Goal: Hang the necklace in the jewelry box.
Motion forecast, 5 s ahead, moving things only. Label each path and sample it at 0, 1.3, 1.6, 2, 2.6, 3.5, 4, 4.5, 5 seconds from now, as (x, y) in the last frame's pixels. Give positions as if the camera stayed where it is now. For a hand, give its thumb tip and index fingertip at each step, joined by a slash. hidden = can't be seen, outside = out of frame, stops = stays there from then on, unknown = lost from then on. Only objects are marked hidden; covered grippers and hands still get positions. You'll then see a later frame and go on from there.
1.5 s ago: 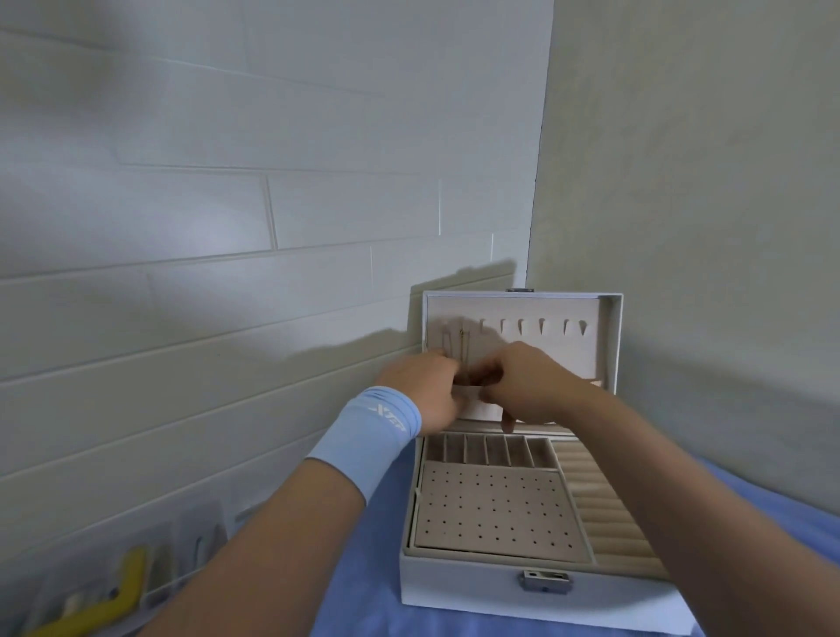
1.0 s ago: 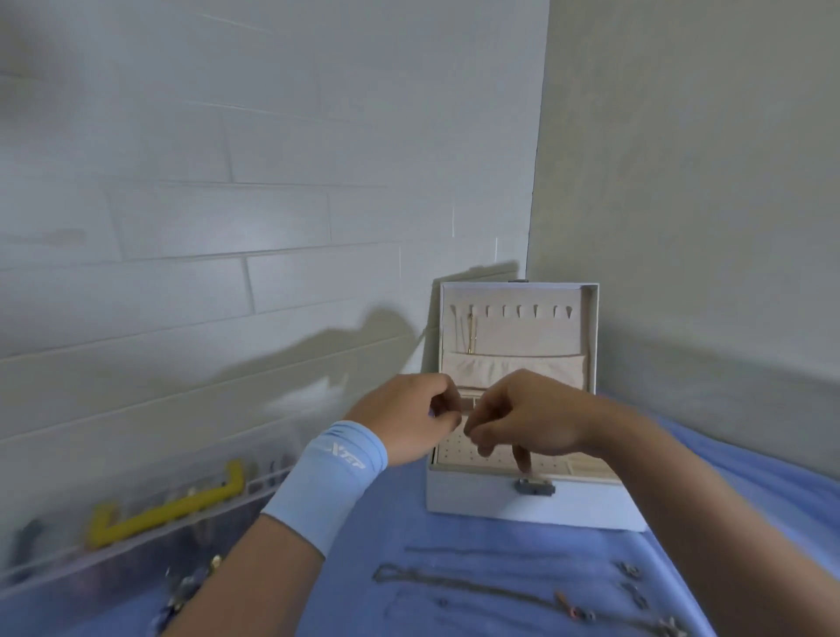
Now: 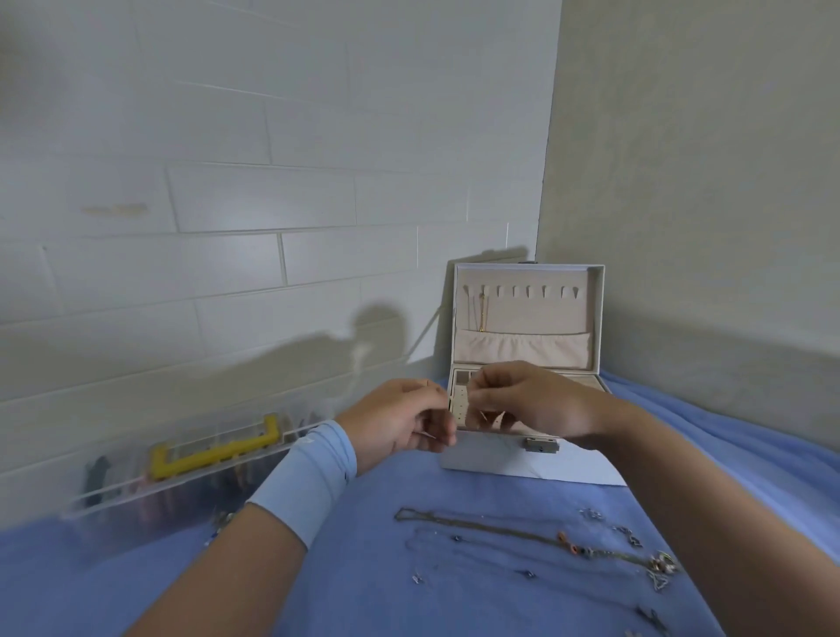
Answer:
thin silver necklace with small round pendant: (558, 489) (528, 334) (510, 332) (508, 341) (504, 331) (513, 334) (506, 316) (500, 310) (500, 310)
left hand: (447, 402)/(445, 411) (482, 280)/(477, 296) (482, 286)/(464, 298) (471, 293)/(462, 308) (490, 331)/(497, 345) (493, 302)/(483, 323) (493, 333)/(488, 333) (490, 329)/(497, 324) (442, 451)/(435, 458)
right hand: (470, 400)/(477, 411) (527, 276)/(532, 288) (516, 277)/(524, 282) (521, 292)/(528, 301) (501, 308)/(495, 324) (514, 323)/(511, 335) (518, 304)/(504, 301) (511, 320)/(501, 319) (479, 452)/(470, 460)

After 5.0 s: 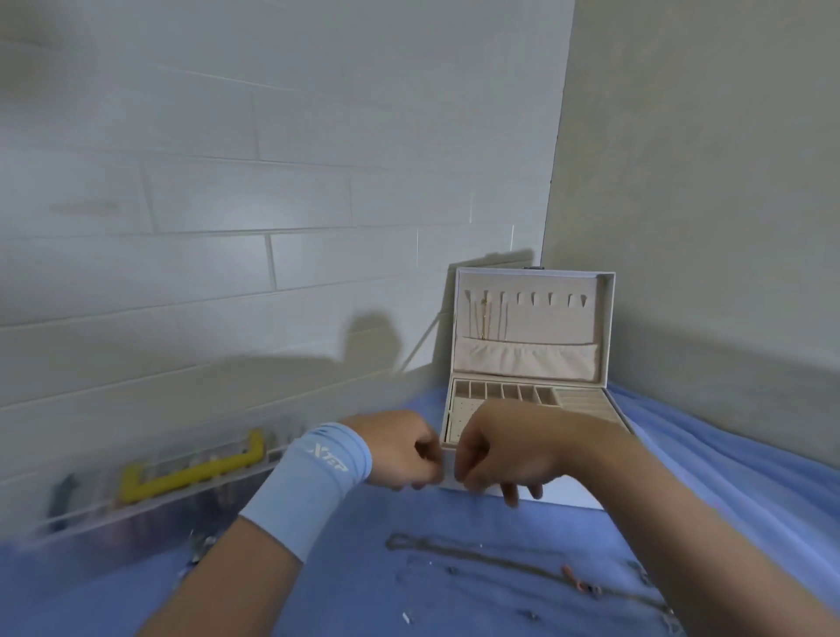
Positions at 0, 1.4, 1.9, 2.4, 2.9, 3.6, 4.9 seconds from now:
thin silver necklace with small dark charm: (564, 553) (467, 480) (521, 410) (532, 344) (540, 349) (529, 343) (525, 317)
left hand: (439, 474)/(430, 483) (425, 385)/(413, 395) (474, 299)/(481, 325) (500, 294)/(495, 317) (499, 301)/(503, 325) (519, 330)/(514, 342) (518, 345)/(514, 346)
right hand: (478, 478)/(469, 485) (493, 375)/(504, 388) (544, 291)/(540, 319) (546, 281)/(547, 284) (541, 296)/(542, 302) (528, 312)/(526, 325) (538, 294)/(531, 301)

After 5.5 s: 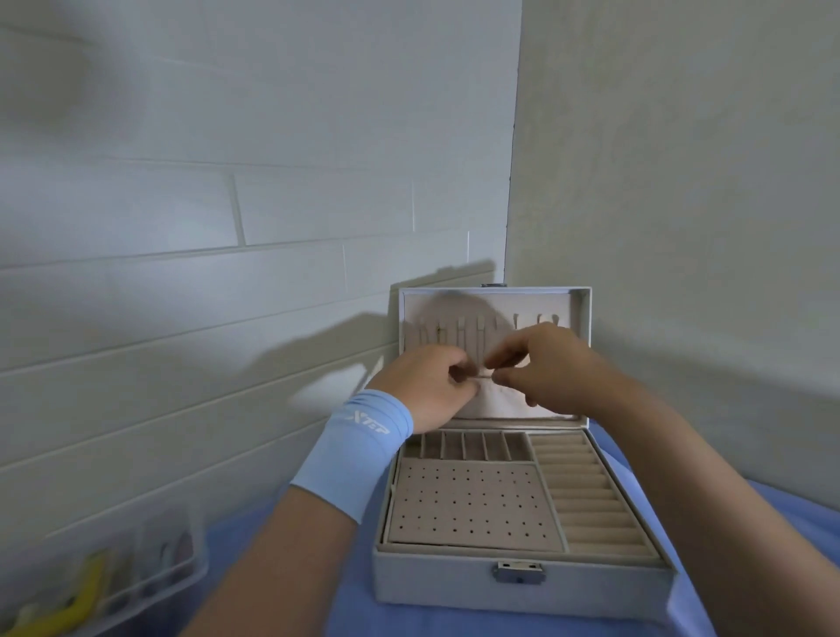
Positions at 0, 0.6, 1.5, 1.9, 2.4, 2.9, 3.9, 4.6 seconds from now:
gold necklace with red beads and gold pendant: outside outside outside outside (484, 563) (525, 414) (522, 405) (518, 403)
left hand: (476, 377)/(480, 371) (360, 601)/(362, 607) (351, 511)/(346, 531) (346, 530)/(353, 557) (413, 330)/(430, 347) (481, 310)/(479, 335) (511, 384)/(516, 400) (521, 369)/(536, 388)
right hand: (494, 370)/(483, 364) outside (383, 531)/(411, 563) (412, 514)/(433, 548) (501, 348)/(499, 383) (515, 305)/(523, 311) (491, 346)/(502, 361) (507, 349)/(508, 364)

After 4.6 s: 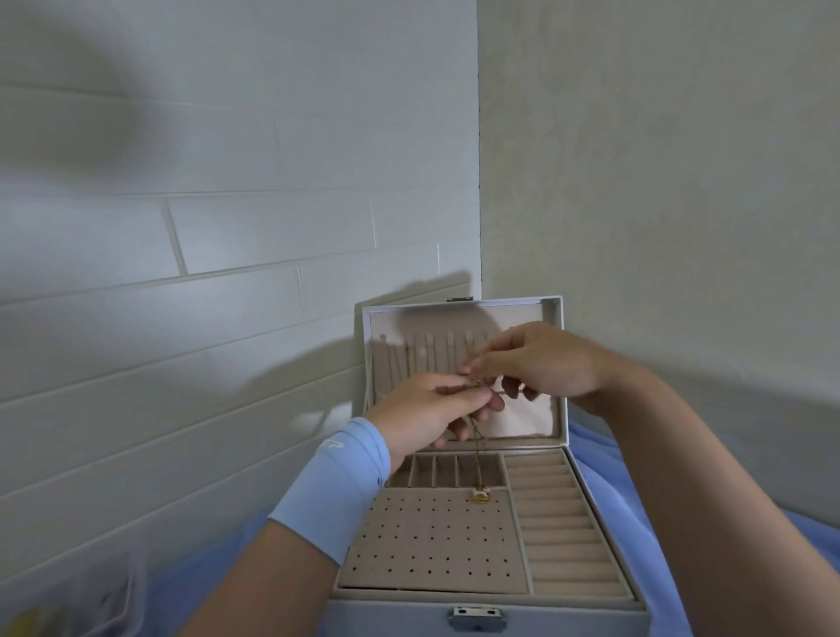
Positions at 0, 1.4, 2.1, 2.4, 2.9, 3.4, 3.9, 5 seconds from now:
gold necklace with red beads and gold pendant: (476, 427) (472, 364) stops
silver necklace with triangular pendant: outside outside outside outside outside outside outside (478, 401)
left hand: (485, 388)/(502, 408) (470, 397)/(459, 406) (349, 514)/(367, 523) outside outside (264, 629)/outside (320, 576)/(372, 562) (457, 336)/(441, 362)
right hand: (470, 367)/(472, 384) (481, 393)/(469, 390) (374, 570)/(379, 585) outside outside (322, 602)/outside (302, 551)/outside (518, 310)/(516, 322)

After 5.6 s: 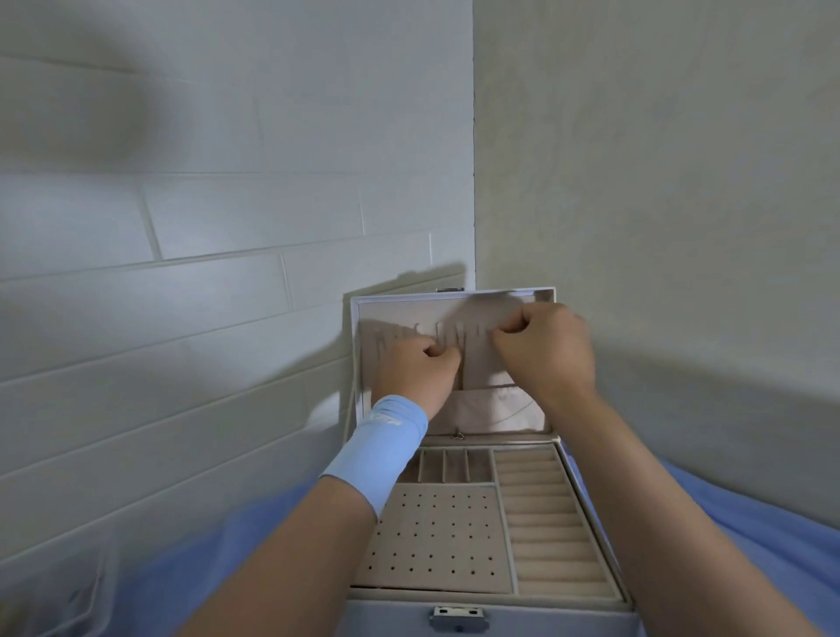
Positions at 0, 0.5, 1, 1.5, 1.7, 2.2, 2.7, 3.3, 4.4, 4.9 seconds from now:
silver necklace with triangular pendant: (486, 414) (476, 402) (481, 391) (483, 410) (499, 378) (484, 361) (483, 348) stops
thin necklace with long dark pendant: outside outside outside outside outside outside outside outside outside (452, 578)
left hand: (446, 356)/(434, 372) (482, 394)/(489, 414) (496, 381)/(505, 393) (489, 351)/(498, 362) (469, 368)/(477, 370) (474, 399)/(463, 403) (453, 402)/(457, 390) outside outside (325, 412)/(336, 434)
right hand: (512, 339)/(514, 353) (464, 354)/(465, 377) (483, 343)/(483, 363) (473, 400)/(480, 411) (488, 344)/(492, 363) (492, 363)/(486, 368) (471, 399)/(460, 394) outside (286, 608)/outside (443, 405)/(421, 438)

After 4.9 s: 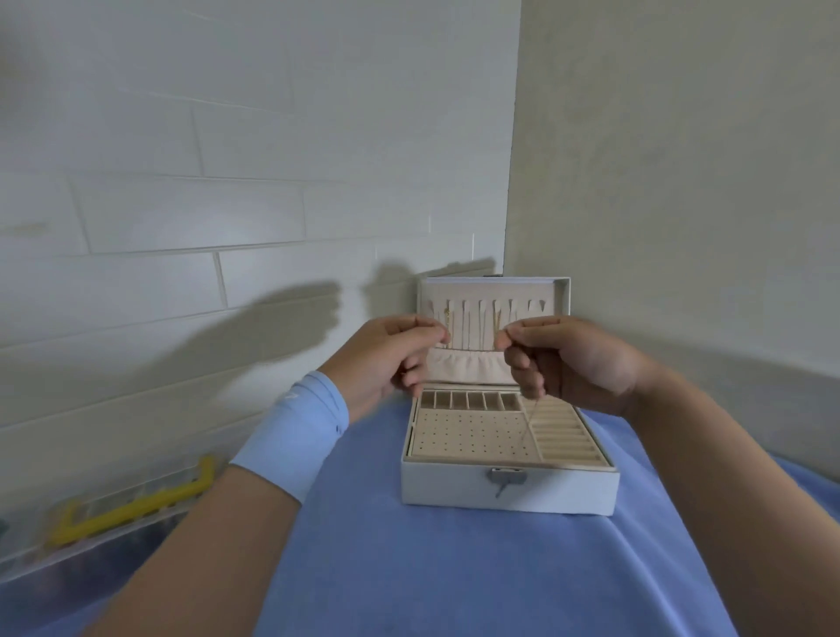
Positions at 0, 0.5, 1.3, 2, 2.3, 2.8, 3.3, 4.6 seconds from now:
thin necklace with long dark pendant: (512, 433) (530, 365) (536, 356) (542, 349) (538, 350) (549, 337) (537, 325) (522, 342)
left hand: (440, 334)/(448, 345) (497, 313)/(493, 330) (507, 323)/(498, 336) (544, 341)/(548, 336) (532, 342)/(535, 350) (518, 325)/(523, 338) (529, 352)/(518, 355) (397, 625)/(391, 616)
right hand: (507, 336)/(498, 350) (539, 301)/(541, 312) (550, 315)/(555, 327) (528, 323)/(534, 336) (541, 334)/(540, 346) (538, 333)/(541, 346) (544, 344)/(534, 346) outside/(427, 627)

